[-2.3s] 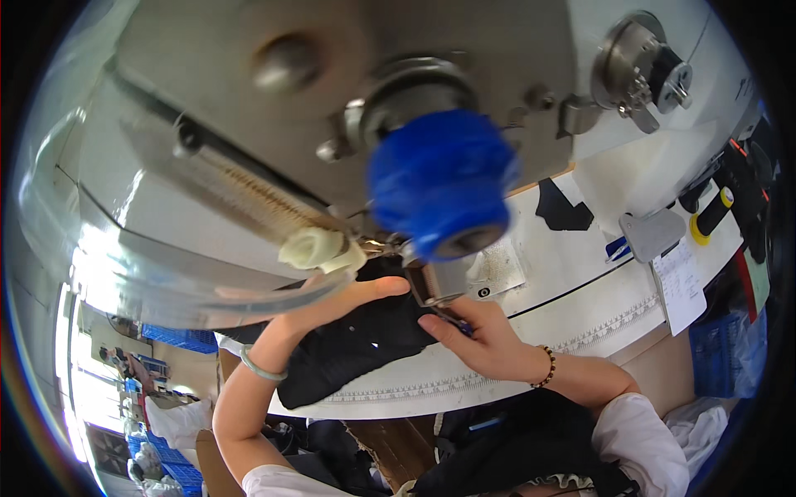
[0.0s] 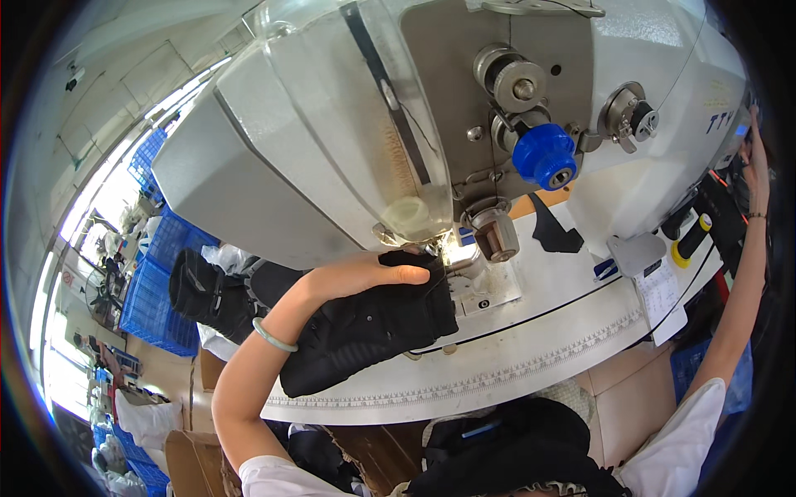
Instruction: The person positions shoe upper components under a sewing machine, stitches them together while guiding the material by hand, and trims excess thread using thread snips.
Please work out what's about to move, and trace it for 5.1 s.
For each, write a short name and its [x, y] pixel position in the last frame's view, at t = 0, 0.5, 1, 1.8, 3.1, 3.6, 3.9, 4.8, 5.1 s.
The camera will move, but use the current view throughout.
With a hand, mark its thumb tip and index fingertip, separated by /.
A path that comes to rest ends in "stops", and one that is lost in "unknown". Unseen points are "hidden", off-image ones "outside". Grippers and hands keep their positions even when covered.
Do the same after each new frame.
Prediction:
black boot upper: [367, 326] [375, 335] [392, 361] [402, 370] [383, 367] [383, 369] [373, 377] [375, 364] [373, 365]
blue-handled thread snips: hidden hidden hidden [682, 242] [460, 281] [461, 283] [491, 290] [467, 340] [470, 332]
left hand: [430, 272]/[426, 259] [428, 284]/[418, 268] [446, 304]/[407, 303] [450, 313]/[407, 309] [426, 313]/[416, 298] [426, 327]/[405, 306] [420, 344]/[396, 323] [418, 386]/[411, 354] [428, 383]/[395, 353]

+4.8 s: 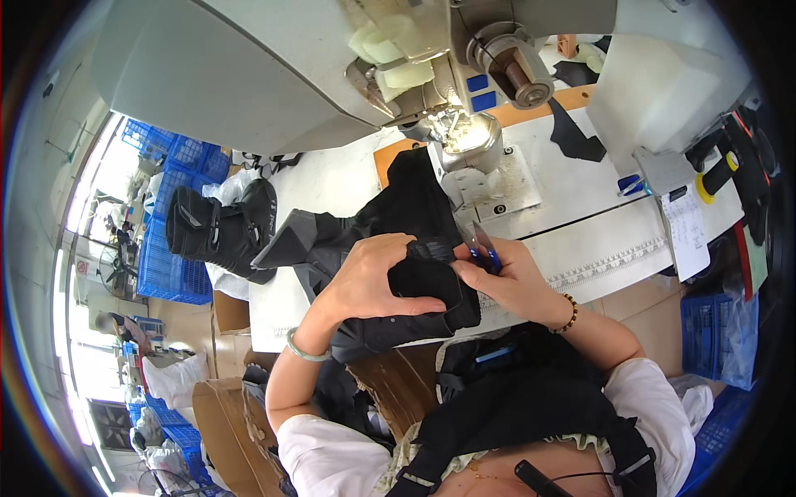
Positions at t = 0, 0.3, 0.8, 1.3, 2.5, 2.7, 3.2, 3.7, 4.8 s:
black boot upper: [379, 280] [377, 281] [369, 276] [346, 211] [372, 175] [372, 177] [370, 172] [375, 178] [372, 179]
blue-handled thread snips: [483, 248] [484, 239] [472, 209] [498, 181] [511, 150] [516, 153] [515, 150] [505, 198] [502, 197]
left hand: [429, 304]/[419, 266] [440, 300]/[402, 265] [462, 378]/[457, 344] [413, 259]/[440, 267] [423, 182]/[403, 149] [431, 180]/[407, 150] [420, 169]/[404, 131] [416, 162]/[407, 138] [409, 152]/[419, 141]
right hand: [456, 270]/[451, 263] [462, 261]/[459, 262] [440, 224]/[450, 238] [464, 186]/[465, 196] [478, 143]/[481, 183] [479, 144]/[483, 183] [478, 145]/[486, 184] [498, 191]/[474, 157] [515, 182]/[477, 152]

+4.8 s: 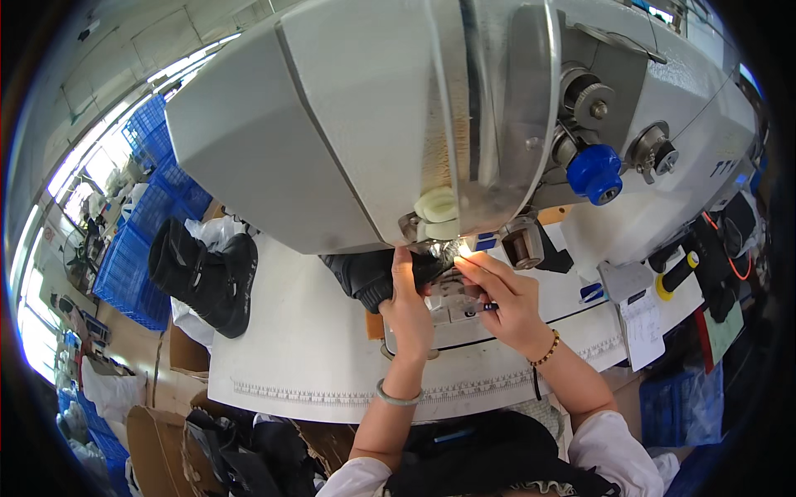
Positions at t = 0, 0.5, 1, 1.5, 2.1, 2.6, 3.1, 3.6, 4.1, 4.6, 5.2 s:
black boot upper: [367, 273] [356, 272] [347, 276] [341, 281] [354, 279] [341, 290] [344, 302] [346, 313] [356, 332] stops
blue-handled thread snips: [479, 307] [482, 302] [488, 288] [504, 285] [532, 323] [542, 323] stops
left hand: [406, 257]/[413, 246] [402, 257]/[407, 243] [413, 264]/[404, 245] [412, 279]/[416, 266] [349, 263]/[340, 242] [414, 278]/[397, 234] [423, 276]/[405, 244] [425, 283]/[409, 260] [431, 292]/[411, 266] [437, 293]/[428, 266] [440, 287]/[416, 271]
right hand: [491, 292]/[464, 266] [480, 292]/[467, 269] [476, 274]/[472, 257] [488, 267]/[482, 250] [522, 334]/[535, 319] [415, 303]/[418, 316] [418, 304]/[423, 314] [414, 308]/[419, 313] [433, 307]/[428, 310] [435, 309]/[430, 307] [442, 299]/[430, 292]

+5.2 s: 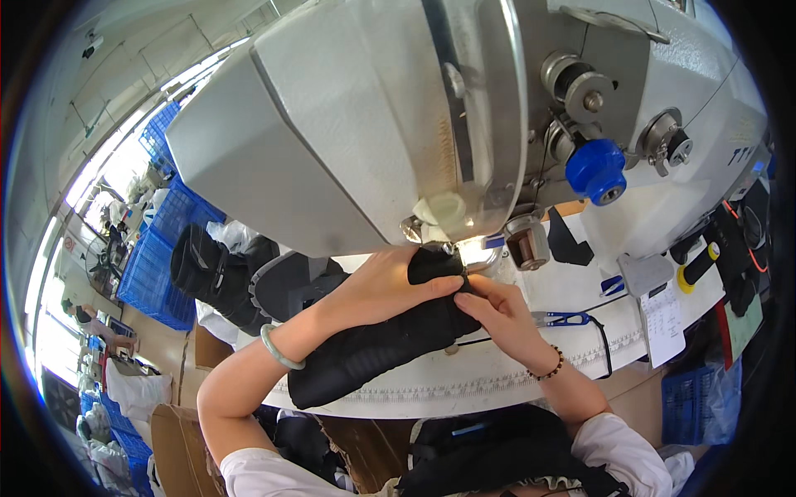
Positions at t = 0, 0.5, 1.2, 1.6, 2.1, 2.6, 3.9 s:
left hand: [456, 284]/[433, 267] [423, 299]/[411, 254] [423, 298]/[410, 259] [419, 296]/[408, 256] [455, 289]/[430, 254] [452, 293]/[435, 268] [450, 271]/[429, 276]
right hand: [458, 296]/[446, 288] [450, 310]/[445, 295] [469, 336]/[455, 309] [463, 339]/[449, 316] [450, 307]/[442, 303] [455, 320]/[442, 304] [455, 306]/[455, 315]

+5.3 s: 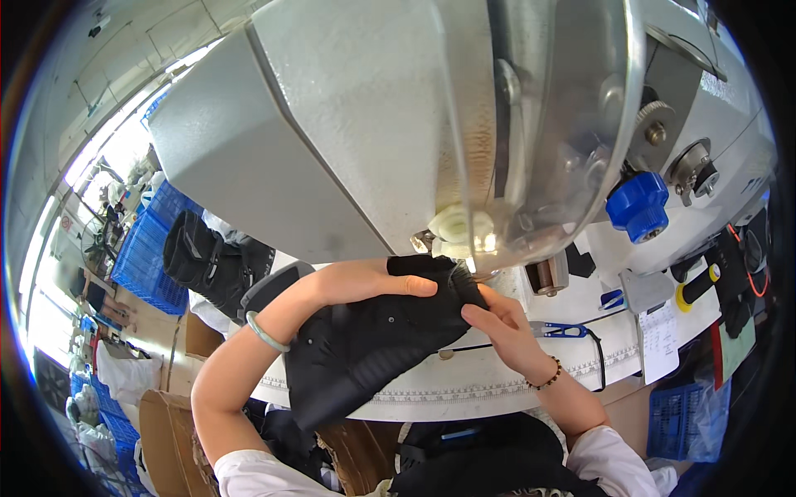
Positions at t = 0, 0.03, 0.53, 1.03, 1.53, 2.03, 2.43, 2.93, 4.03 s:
black boot upper: [371, 342] [372, 342] [388, 361] [392, 370] [402, 371] [401, 371] [440, 379] [452, 381] [451, 380]
left hand: [440, 288]/[433, 282] [441, 288]/[435, 284] [445, 292]/[424, 273] [427, 286]/[411, 289] [429, 294]/[417, 284] [424, 288]/[416, 282] [452, 292]/[451, 293] [438, 280]/[441, 284] [438, 274]/[449, 285]
right hand: [463, 307]/[452, 310] [465, 308]/[454, 309] [482, 301]/[465, 296] [492, 303]/[471, 304] [503, 329]/[472, 312] [487, 321]/[467, 299] [516, 305]/[493, 281] [525, 300]/[501, 274] [519, 299]/[503, 276]

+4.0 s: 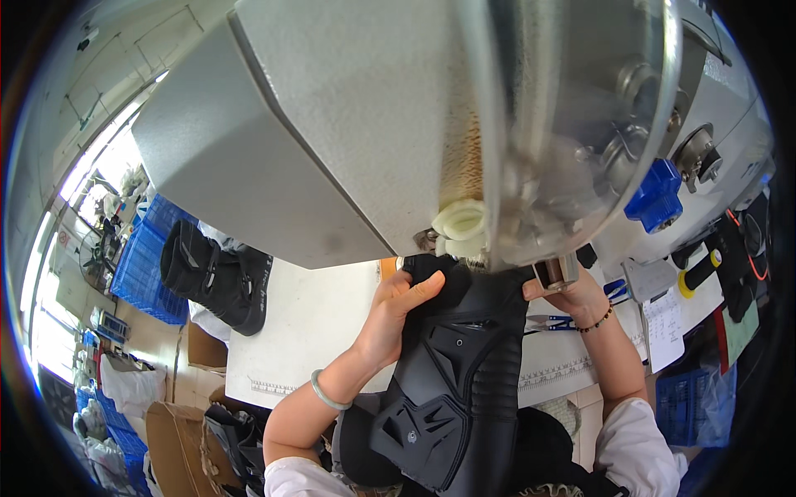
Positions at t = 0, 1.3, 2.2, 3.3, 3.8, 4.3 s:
black boot upper: [458, 379] [423, 372] [384, 353] [375, 337] [369, 326] [367, 308]
left hand: [439, 273]/[451, 283] [442, 290]/[437, 283] [427, 275]/[422, 256] [324, 248]/[314, 236] [322, 375]/[292, 350] [271, 351]/[235, 341]
right hand: [523, 294]/[505, 271] [515, 289]/[497, 272] [495, 297]/[484, 283] [489, 300]/[477, 287] [482, 301]/[470, 287] [471, 302]/[464, 290]

